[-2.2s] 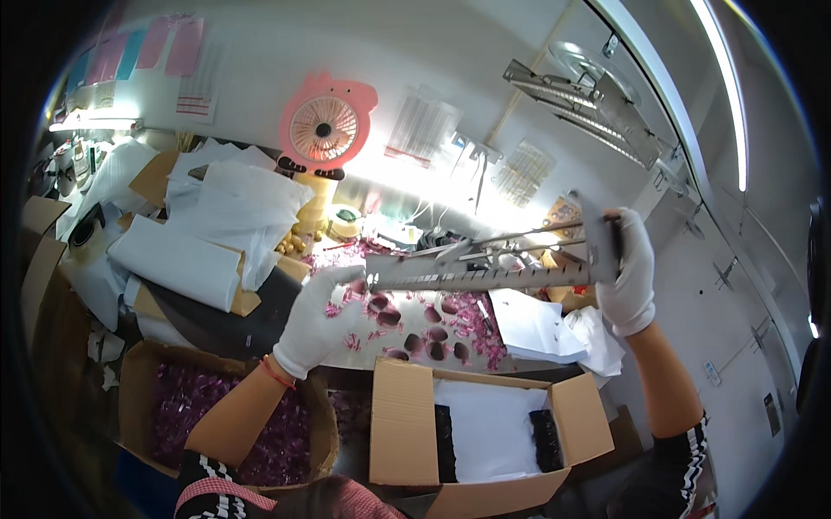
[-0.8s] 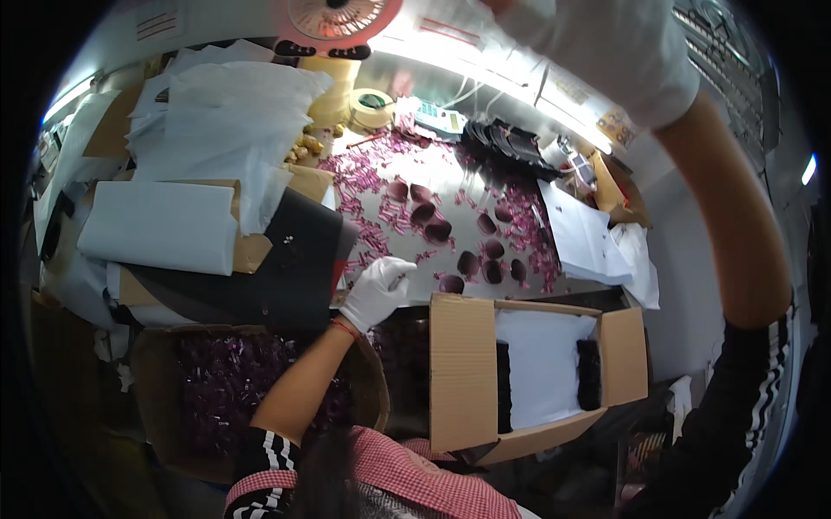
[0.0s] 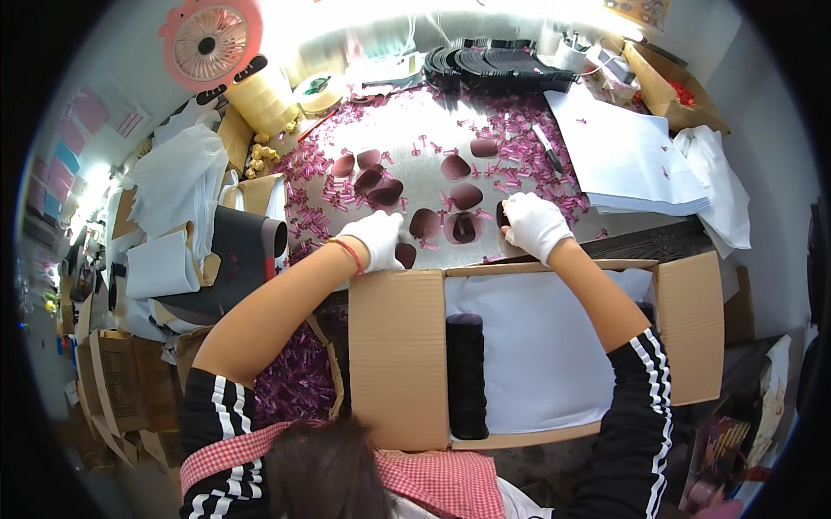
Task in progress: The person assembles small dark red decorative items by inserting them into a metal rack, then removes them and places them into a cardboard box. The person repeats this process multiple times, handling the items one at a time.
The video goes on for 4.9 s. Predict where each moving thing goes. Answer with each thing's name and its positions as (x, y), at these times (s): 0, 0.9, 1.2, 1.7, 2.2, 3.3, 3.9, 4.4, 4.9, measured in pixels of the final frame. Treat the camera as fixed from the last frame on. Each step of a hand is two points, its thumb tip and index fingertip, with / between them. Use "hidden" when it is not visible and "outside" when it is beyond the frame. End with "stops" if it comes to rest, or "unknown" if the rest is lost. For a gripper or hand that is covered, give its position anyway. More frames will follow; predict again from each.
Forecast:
stack of dark red lenses: (404, 256) (414, 257) (410, 244) (391, 254) (392, 251) (402, 245) (391, 255) (375, 248) (390, 239)
dark red lens: (503, 214) (435, 255) (432, 232) (376, 232) hidden hidden hidden hidden hidden
dark red lens: (425, 223) (425, 223) (425, 223) (425, 223) (425, 223) (425, 223) (423, 224) (415, 225) (405, 225)
left hand: (399, 269)/(392, 232) (395, 191)/(454, 235) (361, 219)/(412, 207) (369, 255)/(373, 207) (358, 225)/(391, 224) (374, 216)/(404, 221) (372, 223)/(402, 233) (352, 226)/(374, 228) (357, 218)/(384, 208)
right hand: (504, 228)/(509, 213) (458, 243)/(453, 233) (442, 236)/(451, 227) (470, 238)/(476, 208) (482, 254)/(484, 221) (465, 256)/(468, 228) (431, 232)/(424, 206) (430, 225)/(418, 217) (410, 230)/(413, 218)

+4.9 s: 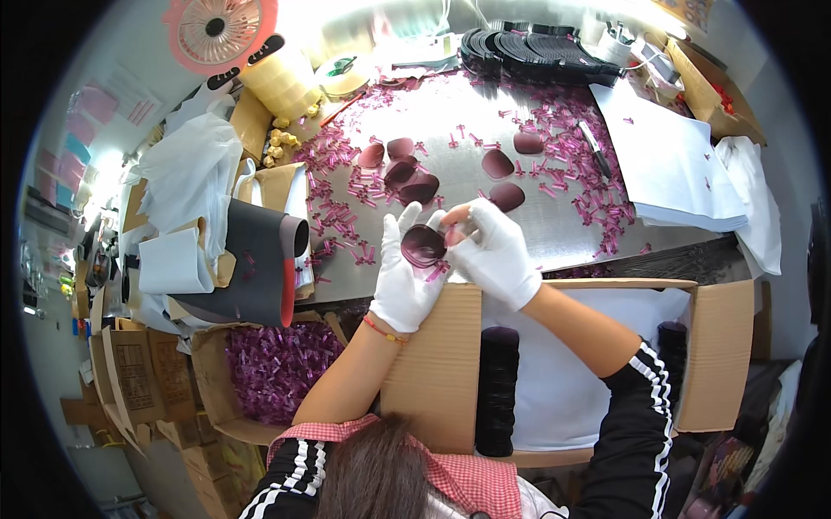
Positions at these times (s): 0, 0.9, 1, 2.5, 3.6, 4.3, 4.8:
stack of dark red lenses: (422, 247) (441, 255) (444, 258) (452, 245) (394, 247) (389, 237) (358, 243)
dark red lens: (505, 196) (446, 227) (443, 238) hidden hidden hidden hidden
left hand: (384, 220)/(416, 209) (410, 210)/(450, 217) (408, 211)/(453, 218) (424, 205)/(455, 215) (360, 219)/(390, 214) (360, 216)/(378, 212) (327, 221)/(349, 213)
right hand: (445, 238)/(449, 225) (471, 233)/(458, 223) (470, 242)/(455, 232) (521, 154)/(526, 138) (423, 217)/(398, 199) (410, 209)/(420, 198) (426, 210)/(430, 192)

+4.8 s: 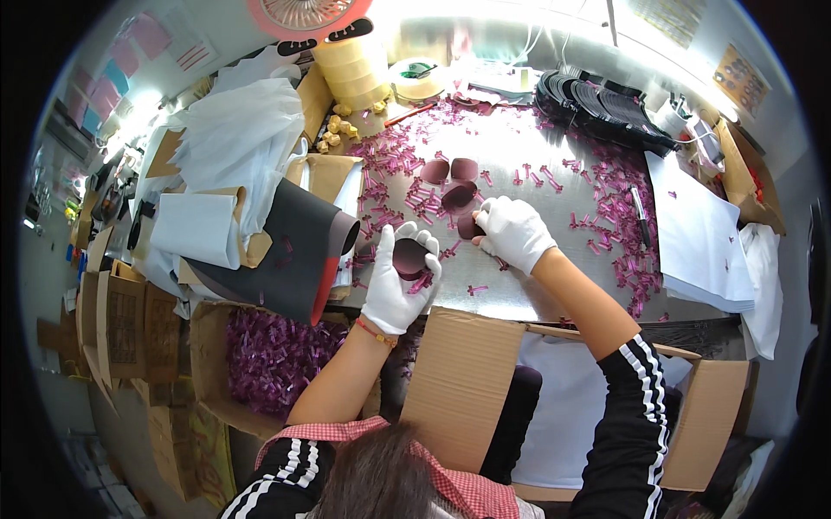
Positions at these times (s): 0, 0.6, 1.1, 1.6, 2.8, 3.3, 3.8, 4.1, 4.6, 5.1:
stack of dark red lenses: (410, 257) (425, 268) (407, 257) (417, 254) (410, 245) (411, 242) (397, 246) (396, 246) (398, 253) (425, 279)
dark red lens: (464, 170) (464, 170) (464, 170) (464, 170) (460, 165) (436, 193) hidden hidden hidden hidden
left hand: (383, 227)/(408, 225) (394, 234)/(437, 236) (384, 229)/(406, 233) (392, 225)/(414, 230) (385, 226)/(410, 216) (388, 221)/(399, 210) (365, 226)/(389, 221) (363, 230)/(391, 219) (367, 228)/(394, 222) (403, 250)/(410, 243)
right hand: (477, 238)/(485, 222) (471, 236)/(463, 216) (455, 191)/(461, 184) (447, 208)/(461, 202) (463, 175)/(465, 156) (441, 189)/(431, 186) (435, 177)/(440, 169) (435, 188)/(438, 183) (429, 191)/(421, 182) (418, 332)/(449, 273)

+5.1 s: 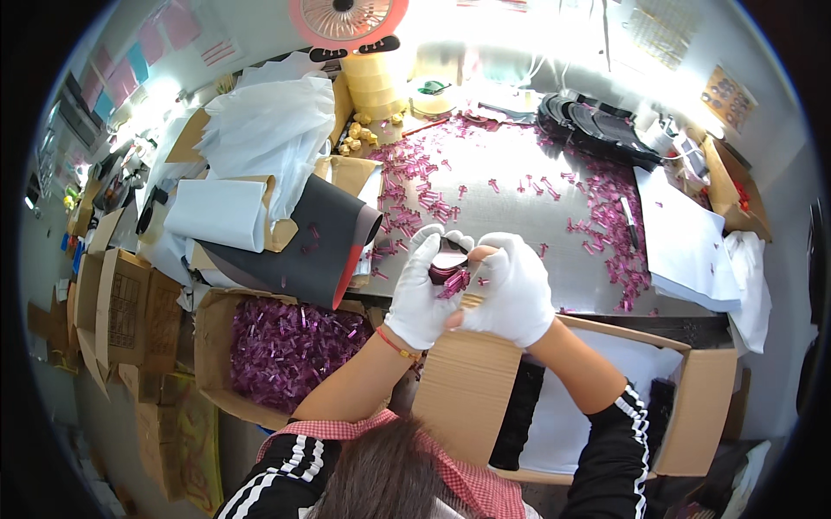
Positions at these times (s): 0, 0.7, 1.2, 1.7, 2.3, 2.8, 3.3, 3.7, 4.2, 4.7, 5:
stack of dark red lenses: (448, 263) (353, 324) (329, 381) (296, 371) (291, 373) (299, 356) (278, 366) (280, 364) (287, 371) (284, 347) (283, 343)
left hand: (430, 236)/(436, 231) (345, 290)/(341, 290) (327, 347)/(337, 354) (295, 342)/(306, 345) (292, 343)/(303, 349) (279, 342)/(301, 340) (292, 380)/(264, 345) (270, 337)/(280, 326) (289, 351)/(282, 332) (294, 344)/(285, 324) (296, 341)/(282, 331)
right hand: (444, 307)/(472, 255) (347, 347)/(366, 320) (323, 360)/(341, 358) (288, 385)/(299, 362) (286, 376)/(293, 365) (299, 354)/(310, 335) (291, 352)/(288, 343) (280, 374)/(300, 352) (291, 374)/(303, 362) (289, 366)/(303, 360) (288, 364)/(304, 367)

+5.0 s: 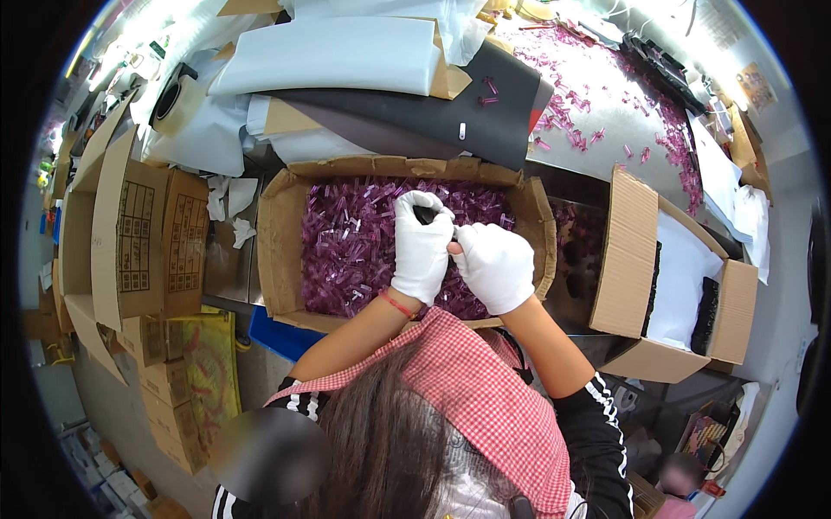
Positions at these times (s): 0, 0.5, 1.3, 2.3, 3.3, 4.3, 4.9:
stack of dark red lenses: (430, 219) (421, 230) (438, 258) (456, 265) (441, 269) (450, 286) (452, 274)
left hand: (444, 216)/(430, 203) (432, 221)/(419, 211) (430, 219)/(432, 208) (455, 236)/(463, 237) (436, 239)/(439, 227) (450, 248)/(456, 253) (449, 240)/(455, 239)
right hand: (444, 244)/(464, 246) (451, 239)/(456, 259) (442, 258)/(456, 247) (462, 269)/(465, 262) (443, 286)/(455, 275) (458, 291)/(454, 268) (457, 287)/(470, 278)

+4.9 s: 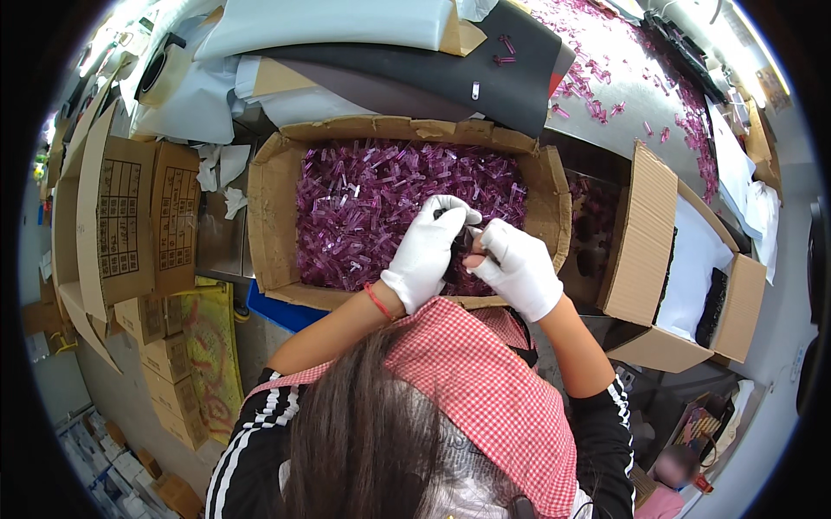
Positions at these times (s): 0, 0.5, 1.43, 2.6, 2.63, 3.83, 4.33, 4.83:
stack of dark red lenses: (460, 247) (441, 237) (467, 264) (431, 218) (436, 221) (547, 239) (685, 222) (652, 218)
left hand: (457, 209)/(464, 209) (430, 189)/(447, 195) (461, 223)/(474, 231) (424, 183)/(425, 173) (429, 186)/(430, 175) (542, 256)/(553, 222) (676, 225)/(680, 213) (651, 219)/(651, 204)
right hand: (465, 262)/(480, 253) (465, 254)/(483, 236) (460, 251)/(467, 244) (457, 259)/(484, 220) (450, 261)/(476, 224) (553, 260)/(566, 233) (695, 250)/(687, 235) (662, 216)/(655, 206)

